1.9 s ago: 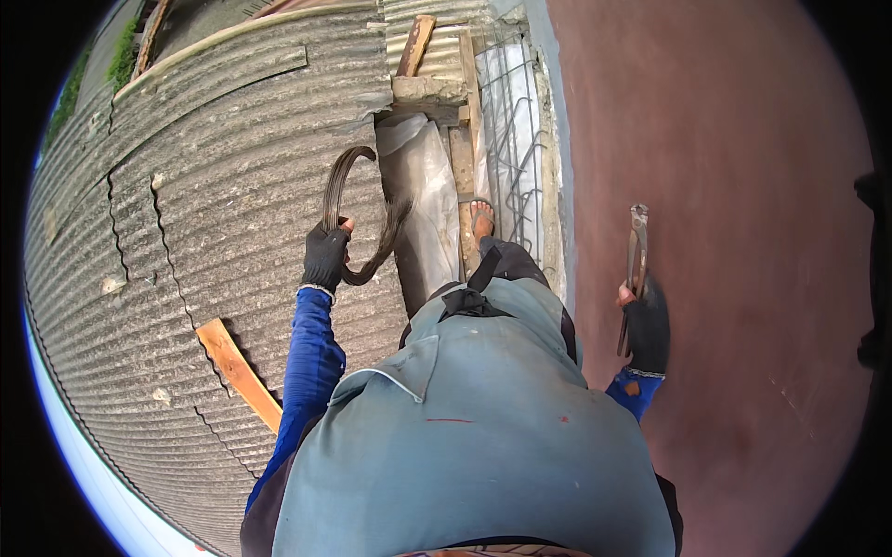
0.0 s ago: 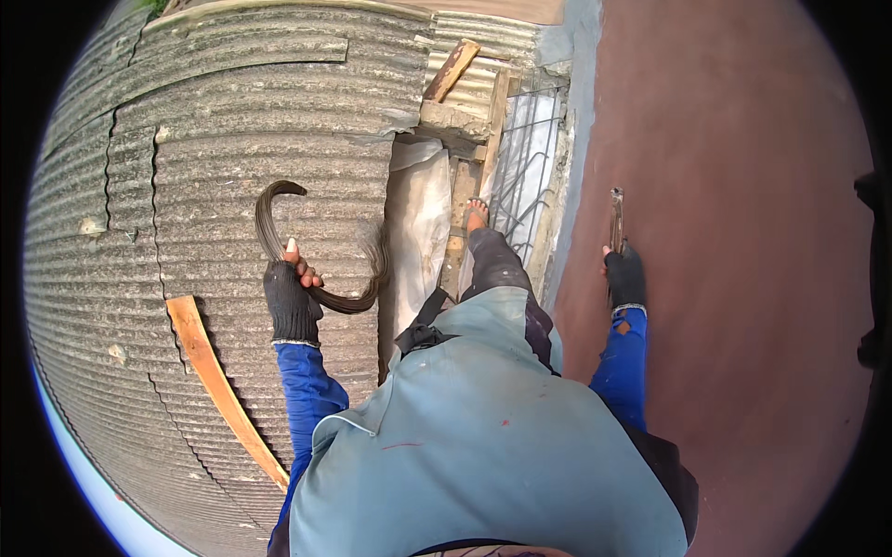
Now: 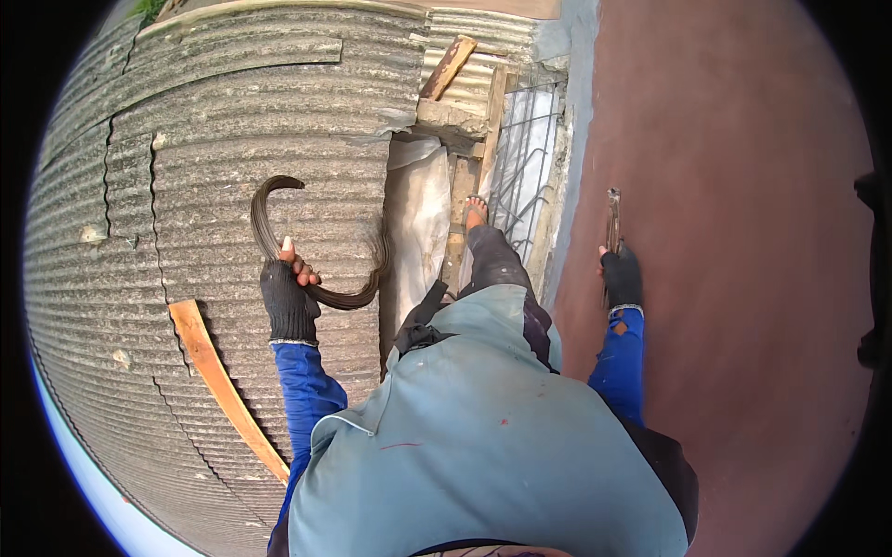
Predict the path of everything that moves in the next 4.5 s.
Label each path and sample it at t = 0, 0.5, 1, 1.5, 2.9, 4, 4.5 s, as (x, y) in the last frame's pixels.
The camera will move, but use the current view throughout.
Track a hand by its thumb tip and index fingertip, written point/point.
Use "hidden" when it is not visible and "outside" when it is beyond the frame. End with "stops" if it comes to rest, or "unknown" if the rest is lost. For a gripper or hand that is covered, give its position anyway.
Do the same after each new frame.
curved bundle of dark tie wire: (282, 262) (326, 168) (375, 150) (307, 184) (313, 279) (247, 209) (234, 175)
metal pincer pliers: (613, 240) (599, 237) (596, 233) (562, 177) (300, 124) (252, 130) (252, 130)
left hand: (282, 241)/(287, 257) (346, 148)/(345, 152) (399, 151)/(402, 166) (330, 180)/(329, 188) (327, 272)/(332, 279) (251, 205)/(261, 204) (242, 172)/(250, 158)
right hand: (603, 249)/(605, 254) (589, 259)/(593, 260) (592, 256)/(596, 266) (570, 208)/(573, 208) (317, 119)/(313, 116) (348, 150)/(355, 156) (233, 159)/(251, 154)

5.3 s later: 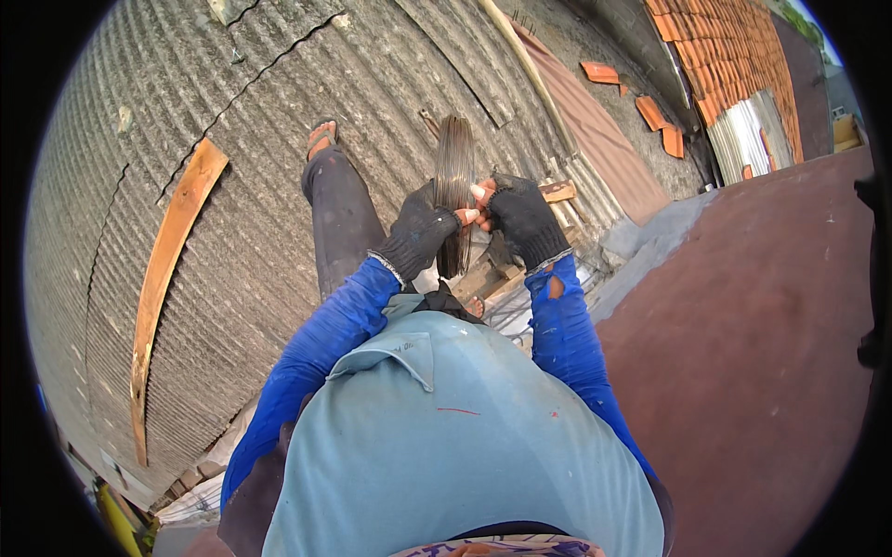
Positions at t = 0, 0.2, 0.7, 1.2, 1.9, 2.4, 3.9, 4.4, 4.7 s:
curved bundle of dark tie wire: (453, 192) (456, 191) (461, 192) (460, 195) (458, 199) (445, 204) (464, 176) (457, 183) (461, 186)
left hand: (473, 213)/(472, 197) (476, 213)/(474, 196) (483, 211)/(478, 201) (479, 209)/(477, 203) (477, 212)/(476, 205) (447, 185)/(455, 191) (475, 171)/(473, 165) (462, 166)/(466, 171) (469, 167)/(476, 176)
right hand: (480, 190)/(479, 199) (483, 191)/(483, 202) (491, 191)/(487, 199) (495, 190)/(492, 200) (496, 195)/(488, 196) (470, 211)/(472, 212) (489, 183)/(490, 183) (485, 193)/(481, 194) (488, 198)/(487, 201)

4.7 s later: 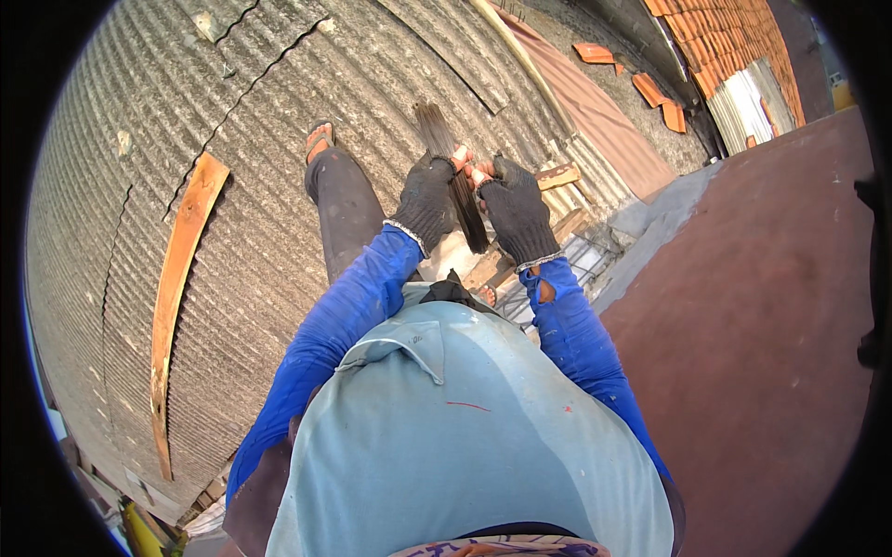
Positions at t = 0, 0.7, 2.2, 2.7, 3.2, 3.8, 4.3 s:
curved bundle of dark tie wire: (452, 170) (439, 170) (486, 146) (368, 85) (315, 56) (329, 74) (157, 109)
few thin wire strands: hidden (504, 192) (586, 93) (763, 256) (697, 240) (749, 162) hidden
left hand: (458, 151)/(466, 159) (435, 137)/(441, 142) (489, 122)/(493, 129) (342, 68)/(347, 64) (262, 28)/(273, 33) (274, 54)/(279, 61) (135, 115)/(131, 116)
right hand: (479, 179)/(479, 182) (508, 186)/(499, 187) (583, 108)/(554, 107) (767, 253)/(761, 235) (736, 226)/(729, 213) (761, 154)/(751, 147) (765, 256)/(757, 261)

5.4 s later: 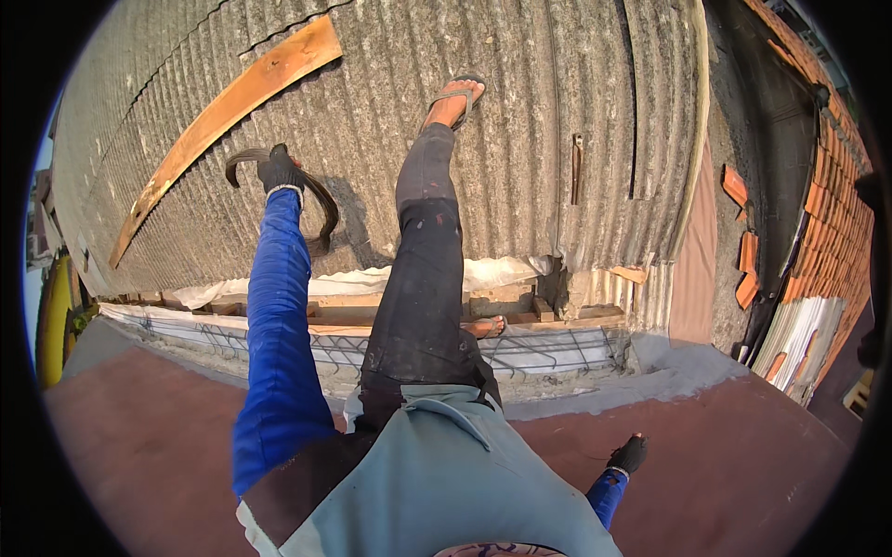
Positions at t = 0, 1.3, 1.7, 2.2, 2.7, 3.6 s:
curved bundle of dark tie wire: (295, 173) (378, 114) (381, 127) (379, 139) (379, 143) (331, 220)
left hand: (280, 145)/(284, 155) (381, 106)/(385, 114) (380, 115)/(383, 124) (379, 125)/(377, 138) (379, 136)/(377, 139) (308, 206)/(311, 211)
right hand: (638, 434)/(635, 435) (636, 427)/(631, 431) (631, 433)/(626, 437) (628, 433)/(621, 436) (629, 432)/(624, 436) (592, 439)/(586, 442)

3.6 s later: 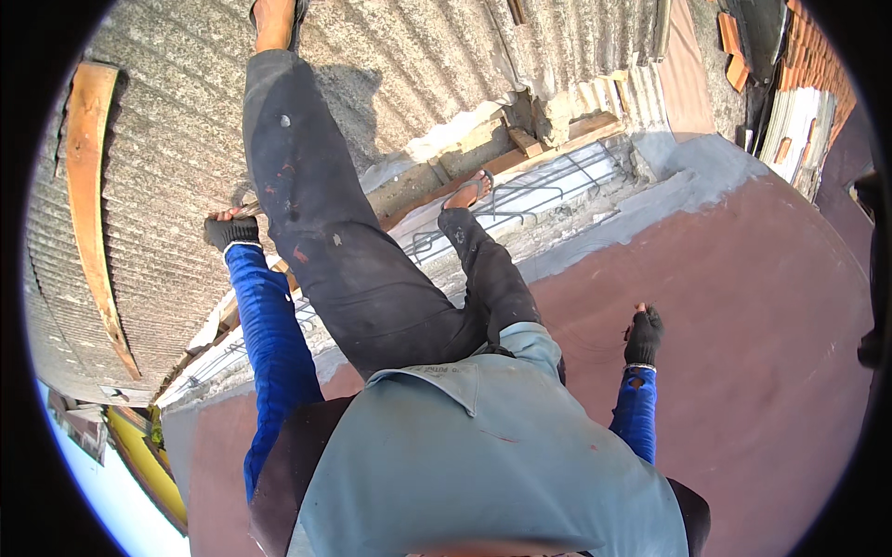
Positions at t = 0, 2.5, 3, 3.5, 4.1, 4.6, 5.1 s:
curved bundle of dark tie wire: (244, 206) (261, 413) (289, 410) (296, 357) (362, 277) (375, 212) (349, 193)
few thin wire strands: hidden hidden hidden hidden (617, 336) (617, 347) (588, 367)
left hand: (214, 215)/(219, 219) (227, 430)/(237, 430) (257, 418)/(269, 418) (302, 357)/(301, 358) (402, 283)/(391, 272) (385, 215)/(379, 207) (371, 184)/(365, 177)
right hand: (641, 304)/(635, 307) (644, 323)/(640, 320) (639, 325)/(635, 321) (632, 336)/(629, 334) (619, 341)/(614, 340) (616, 350)/(611, 352) (592, 371)/(587, 374)

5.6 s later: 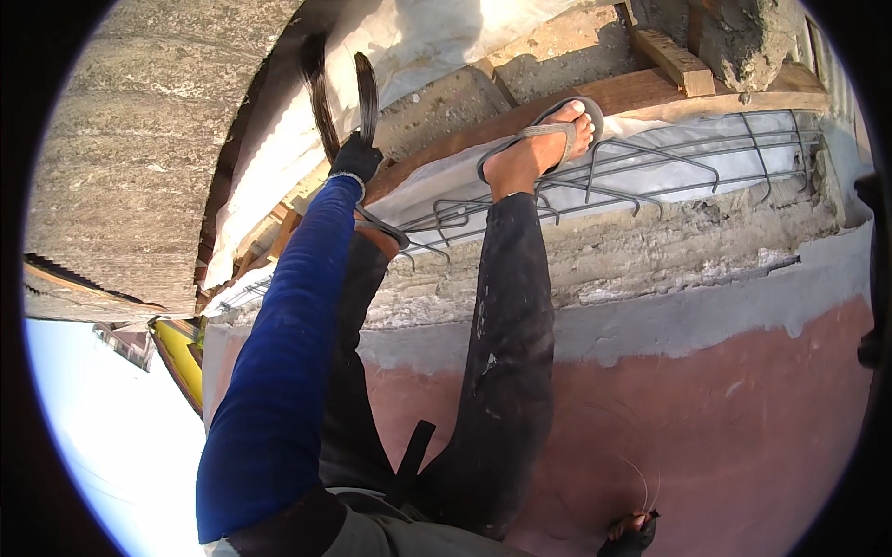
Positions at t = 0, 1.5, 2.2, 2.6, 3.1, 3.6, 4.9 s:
few thin wire strands: (647, 507) (652, 511) outside hidden hidden hidden hidden
left hand: (379, 146)/(363, 138) (389, 282)/(382, 253) outside unknown
right hand: (639, 515)/(638, 520) (648, 521)/(639, 517) outside unknown

